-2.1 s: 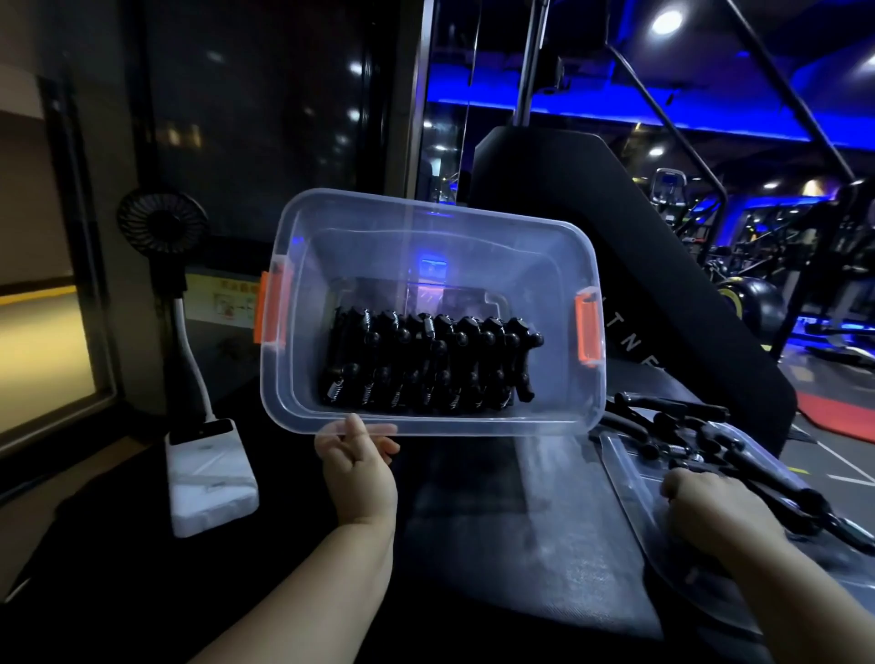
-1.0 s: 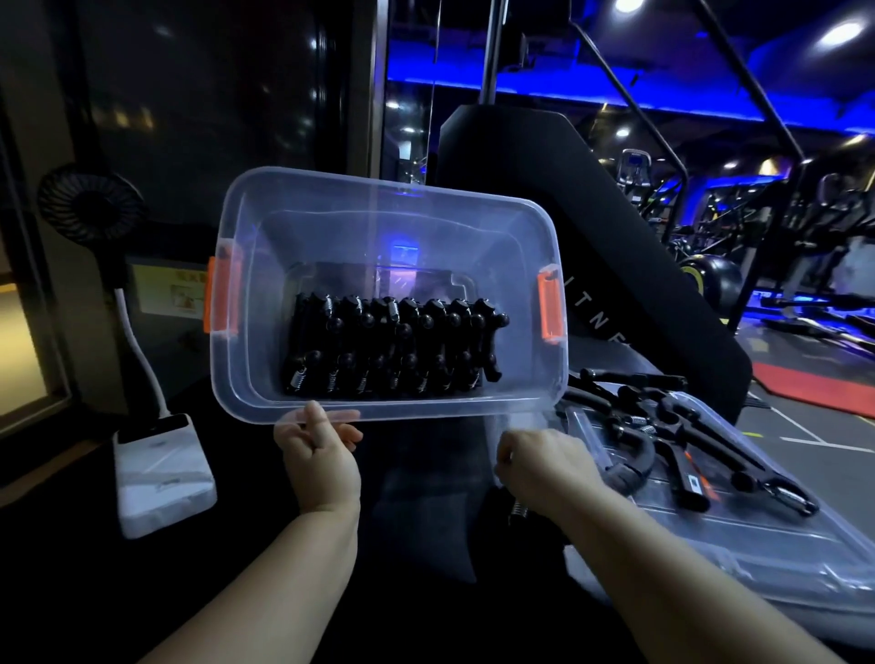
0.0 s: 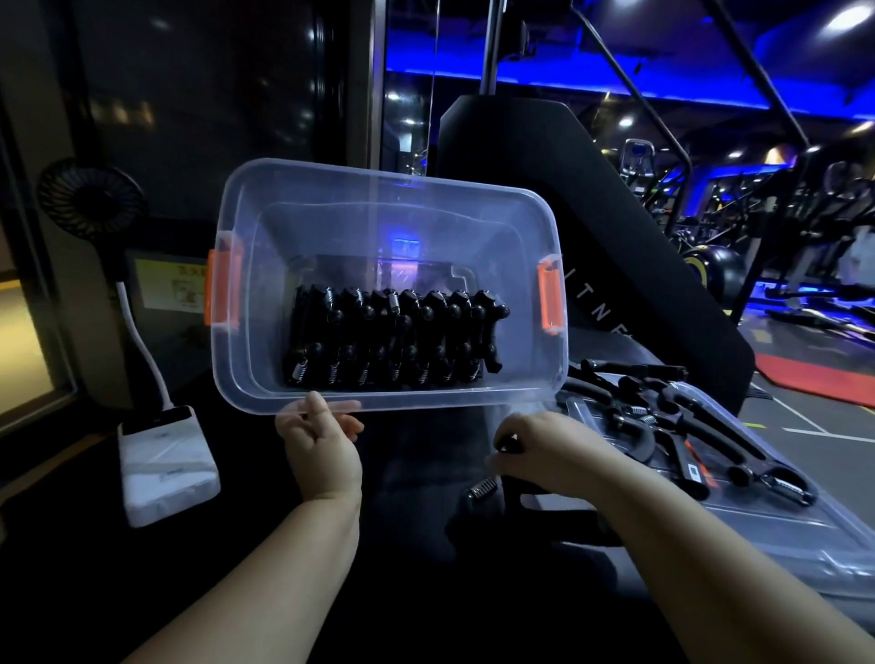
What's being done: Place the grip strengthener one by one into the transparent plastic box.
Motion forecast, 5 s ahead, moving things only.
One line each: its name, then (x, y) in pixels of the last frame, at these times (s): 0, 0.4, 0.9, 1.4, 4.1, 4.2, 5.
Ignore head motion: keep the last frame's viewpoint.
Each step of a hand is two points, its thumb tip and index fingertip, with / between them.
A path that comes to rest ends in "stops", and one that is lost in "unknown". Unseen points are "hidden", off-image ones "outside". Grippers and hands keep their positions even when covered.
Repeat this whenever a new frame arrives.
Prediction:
black grip strengthener: (524, 496) (498, 474) (492, 437) (488, 445) (291, 326) stops
right hand: (486, 456)/(500, 448) (459, 431)/(497, 404) (472, 409)/(504, 391) (477, 434)/(448, 401) (285, 306)/(300, 264) (300, 301)/(320, 260) (483, 370)/(493, 359)

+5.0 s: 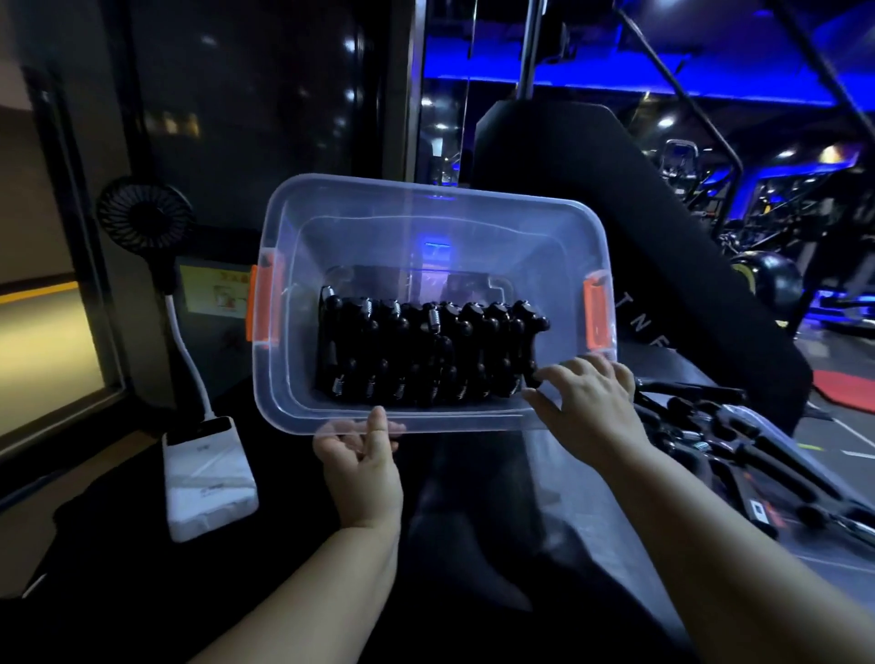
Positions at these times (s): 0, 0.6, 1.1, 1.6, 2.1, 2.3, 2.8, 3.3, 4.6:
black grip strengthener: (727, 487) (709, 474) (695, 463) (632, 480) (623, 470) (619, 469) (572, 497) (544, 511) (467, 284)
right hand: (525, 390)/(535, 378) (654, 457)/(691, 450) (636, 471)/(671, 477) (634, 499)/(627, 433) (576, 479)/(621, 441) (577, 483)/(611, 442) (547, 524)/(554, 461) (521, 542)/(525, 485) (462, 295)/(460, 278)

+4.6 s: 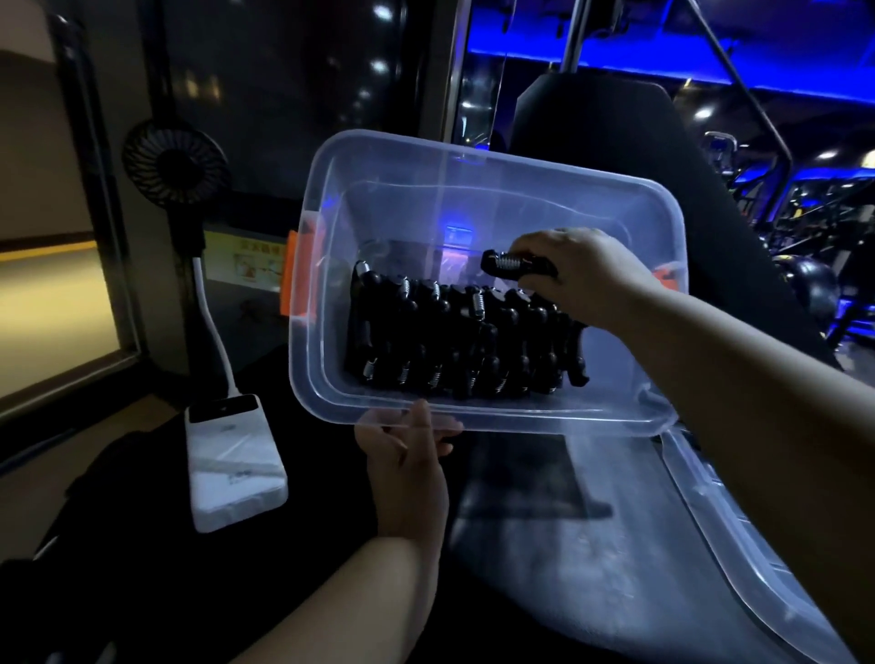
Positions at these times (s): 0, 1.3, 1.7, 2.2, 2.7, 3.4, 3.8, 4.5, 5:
black grip strengthener: (526, 268) (509, 282) (530, 286) stops
black grip strengthener: outside outside outside outside (874, 545) (725, 482) (642, 491) (651, 506) (644, 515)
right hand: (519, 279)/(517, 261) (520, 280)/(519, 268) (579, 340)/(570, 331) (747, 446)/(751, 431) (792, 511)/(819, 503) (706, 480)/(701, 453) (621, 498)/(619, 465) (639, 556)/(637, 474) (654, 513)/(631, 494)

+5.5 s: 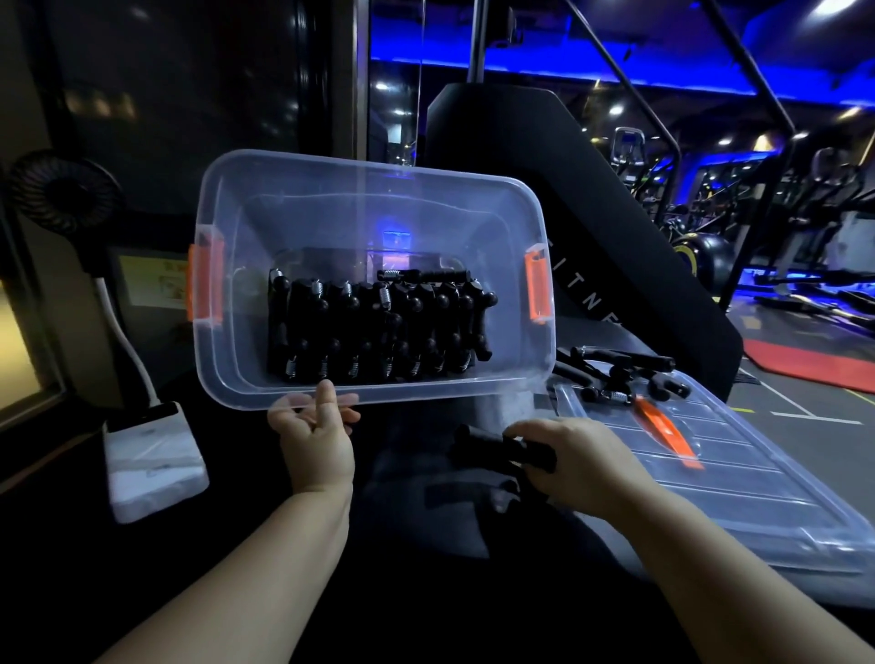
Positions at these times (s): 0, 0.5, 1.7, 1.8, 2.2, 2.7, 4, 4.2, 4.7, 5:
black grip strengthener: (509, 453) (445, 380) (319, 266) (320, 269) (319, 267) (325, 269) stops
black grip strengthener: (628, 360) (628, 360) (628, 360) (628, 360) (628, 360) (628, 360) (626, 358) (627, 359) (637, 375) (651, 391)
right hand: (521, 460)/(500, 435) (458, 398)/(441, 361) (312, 274)/(314, 253) (313, 275)/(321, 259) (319, 272)/(333, 260) (360, 295)/(373, 272) (600, 357)/(606, 352) (601, 364)/(604, 356) (624, 388)/(618, 393) (657, 411)/(650, 416)

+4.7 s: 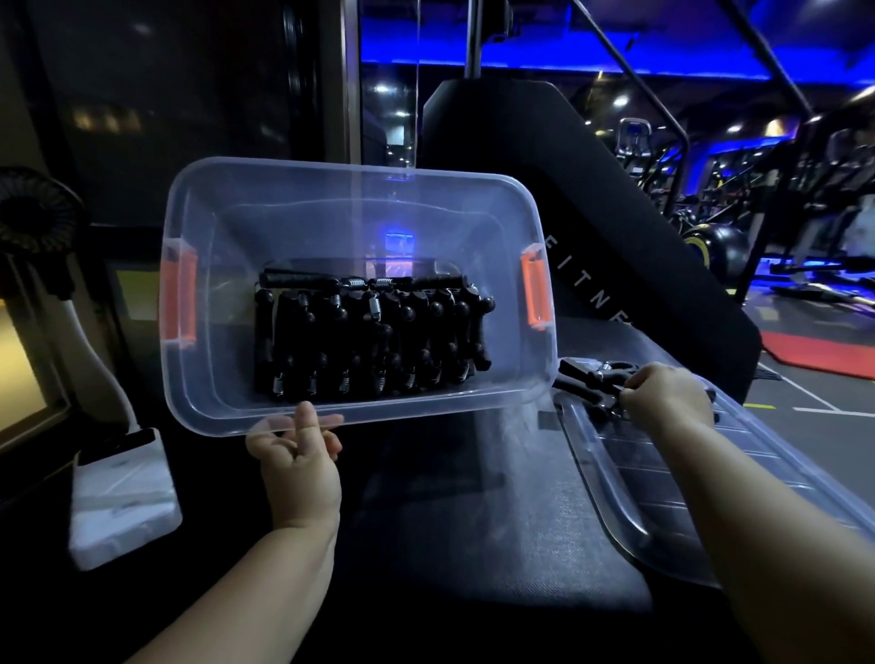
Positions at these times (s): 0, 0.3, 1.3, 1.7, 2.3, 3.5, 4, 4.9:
black grip strengthener: (649, 383) (666, 402) (595, 458) (575, 466) (542, 484) (430, 414) (385, 258) (395, 269)
right hand: (635, 398)/(629, 403) (672, 424)/(665, 429) (612, 458)/(614, 452) (548, 506)/(571, 438) (538, 493)/(538, 467) (447, 411)/(457, 372) (406, 265)/(413, 239) (394, 272)/(403, 265)

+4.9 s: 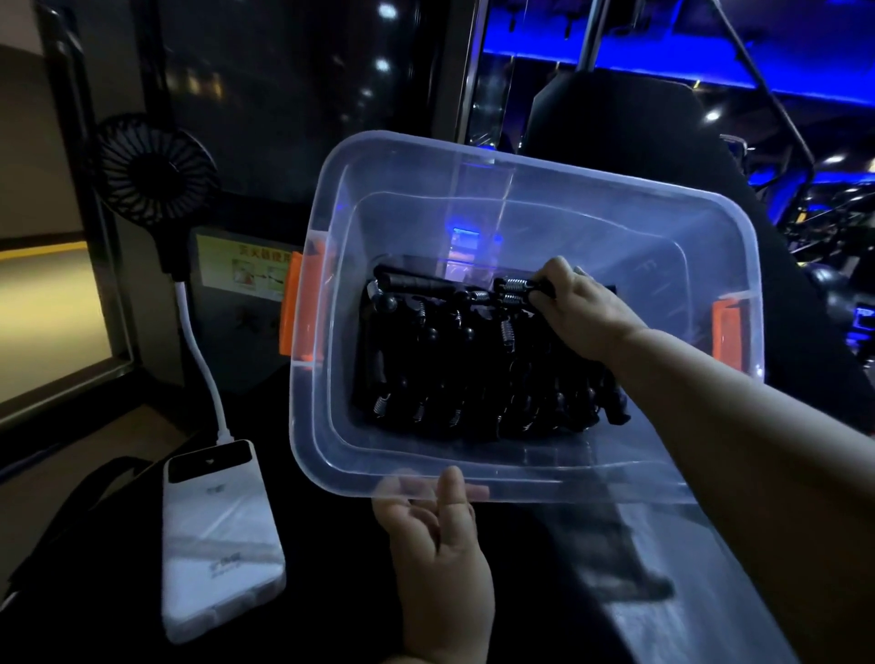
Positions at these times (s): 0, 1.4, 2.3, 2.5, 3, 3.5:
black grip strengthener: (547, 292) (578, 296) stops
black grip strengthener: hidden hidden (826, 531) (855, 545) outside outside
left hand: (456, 478)/(430, 474) (439, 462)/(430, 488) stops
right hand: (534, 293)/(543, 285) (748, 464)/(721, 437) (737, 532)/(784, 524) (777, 502)/(808, 532) (831, 493)/(849, 523) outside

